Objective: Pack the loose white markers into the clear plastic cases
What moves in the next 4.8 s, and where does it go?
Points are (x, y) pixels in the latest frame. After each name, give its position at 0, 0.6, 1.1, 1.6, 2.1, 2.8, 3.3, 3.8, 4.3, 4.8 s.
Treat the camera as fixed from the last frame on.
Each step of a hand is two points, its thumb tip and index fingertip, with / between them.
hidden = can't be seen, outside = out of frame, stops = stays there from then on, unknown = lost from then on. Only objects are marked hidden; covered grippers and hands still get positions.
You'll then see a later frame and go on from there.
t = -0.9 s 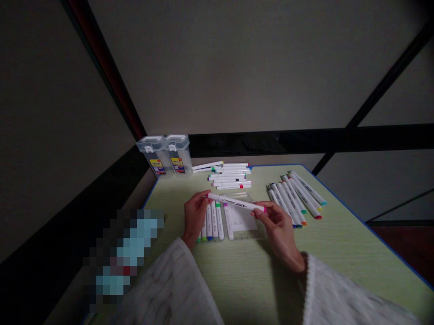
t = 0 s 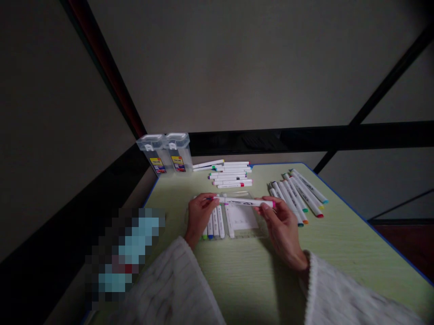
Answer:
white marker with magenta ends: (247, 202) (228, 219) (236, 211) (259, 207) (235, 210) (233, 213) (232, 210) (232, 209) (235, 208) (239, 211)
left hand: (220, 201)/(217, 197) (217, 200)/(211, 194) (219, 200)/(212, 193) (245, 228)/(245, 229) (242, 233)/(245, 235) (239, 233)/(241, 228) (244, 237)/(242, 229) (242, 234)/(243, 224) (236, 225)/(238, 223) (241, 229)/(246, 225)
right hand: (263, 205)/(264, 199) (237, 241)/(226, 228) (248, 221)/(246, 219) (260, 203)/(265, 191) (245, 223)/(232, 208) (251, 229)/(229, 213) (251, 231)/(228, 212) (246, 229)/(230, 217) (239, 227)/(230, 218) (245, 224)/(233, 215)

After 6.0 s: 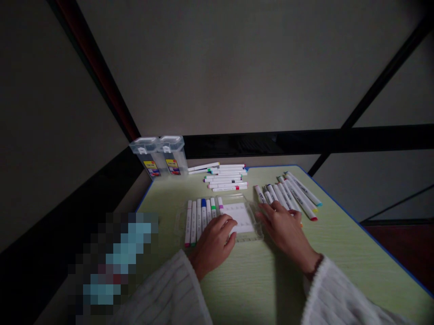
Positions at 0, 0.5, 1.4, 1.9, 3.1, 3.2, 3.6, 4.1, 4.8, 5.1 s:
white marker with magenta ends: (265, 206) (269, 206) (273, 203) (275, 202) stops
left hand: (234, 233)/(240, 228) (233, 234)/(240, 229) (234, 235)/(239, 232) (235, 236)/(239, 234) (203, 214)/(201, 225) (200, 214)/(198, 224) (199, 214)/(197, 222) (201, 215)/(200, 223) (203, 213)/(205, 224) (211, 215)/(214, 221)
right hand: (259, 213)/(260, 209) (259, 214)/(264, 215) (267, 212)/(271, 211) (271, 211)/(274, 211) (260, 201)/(262, 211) (257, 200)/(259, 209) (248, 187)/(249, 194) (243, 188)/(243, 185) stops

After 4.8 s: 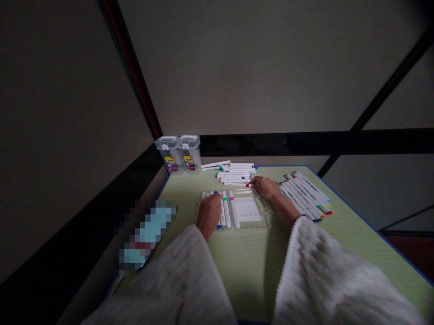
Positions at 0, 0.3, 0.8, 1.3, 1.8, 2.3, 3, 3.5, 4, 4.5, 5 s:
white marker with red band: (239, 185) (239, 184) (245, 174) (254, 199) (249, 213) (245, 212) (245, 216) (242, 217) stops
left hand: (216, 202)/(218, 210) (223, 204)/(226, 209) (235, 211)/(233, 197) (235, 223)/(235, 206) (233, 219)/(239, 210) (236, 222)/(244, 220) (239, 229)/(253, 224) (231, 227)/(245, 227) (231, 226)/(241, 228) (232, 228)/(243, 225) (236, 253)/(245, 220)
right hand: (252, 186)/(253, 183) (253, 184)/(252, 182) (259, 175)/(260, 178) (266, 181)/(266, 188) (257, 189)/(255, 197) (254, 189)/(253, 197) (244, 197)/(241, 198) (243, 201)/(235, 194) (245, 202)/(236, 200) (248, 203)/(237, 199) (250, 205)/(237, 199)

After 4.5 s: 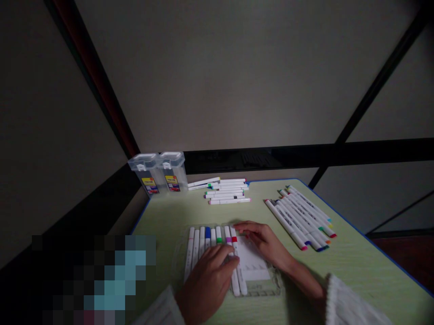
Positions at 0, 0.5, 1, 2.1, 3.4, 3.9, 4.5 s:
left hand: (229, 273)/(243, 267) (237, 313)/(244, 257) (238, 309)/(246, 260) (232, 309)/(240, 260) (232, 265)/(234, 250) (214, 215)/(216, 208) (225, 215)/(220, 202)
right hand: (245, 233)/(232, 229) (248, 236)/(232, 229) (249, 237)/(232, 232) (244, 267)/(230, 251) (243, 261)/(230, 255) (243, 259)/(230, 252) (241, 258)/(228, 247)

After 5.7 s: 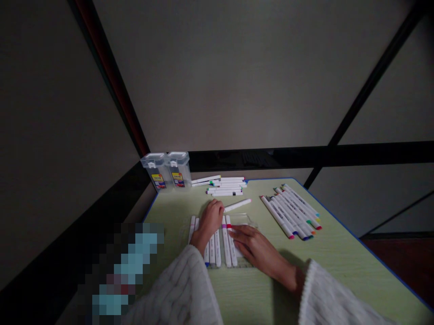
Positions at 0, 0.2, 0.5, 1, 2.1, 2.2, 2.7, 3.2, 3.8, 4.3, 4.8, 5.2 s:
white marker with pale pink ends: (233, 207) (237, 211) (237, 212) (235, 209) (232, 221) (233, 223) (233, 227) (234, 229) (233, 228) (232, 225) (233, 229) (234, 231)
left hand: (221, 208)/(225, 213) (223, 209)/(226, 214) (227, 211)/(226, 213) (226, 208)/(227, 210) (219, 211)/(219, 221) (218, 211)/(219, 221) (218, 212)/(216, 225) (220, 212)/(215, 226) (219, 210)/(219, 224) (217, 211)/(212, 209) stops
right hand: (237, 242)/(226, 235) (237, 243)/(226, 235) (237, 242)/(226, 235) (237, 243)/(226, 234) (253, 232)/(244, 224) (251, 232)/(243, 226) (249, 235)/(247, 235) (247, 238)/(249, 241) (247, 236)/(248, 238) (247, 238)/(243, 233) (246, 241)/(244, 239) (245, 243)/(245, 243)

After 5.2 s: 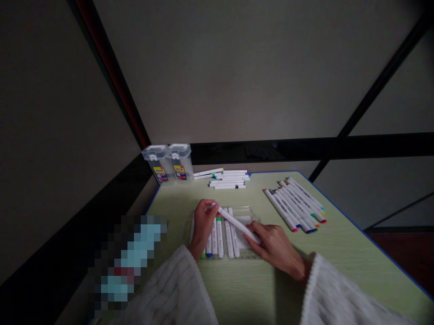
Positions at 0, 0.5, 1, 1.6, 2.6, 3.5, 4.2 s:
left hand: (220, 205)/(215, 205) (225, 209)/(221, 199) (227, 213)/(224, 199) (237, 227)/(236, 203) (234, 228)/(240, 211) (232, 222)/(237, 211) (229, 220)/(234, 216)
right hand: (247, 235)/(247, 235) (245, 240)/(241, 231) (240, 261)/(242, 248) (239, 262)/(240, 252) (243, 261)/(234, 244) (238, 257)/(235, 247) (240, 243)/(242, 242)

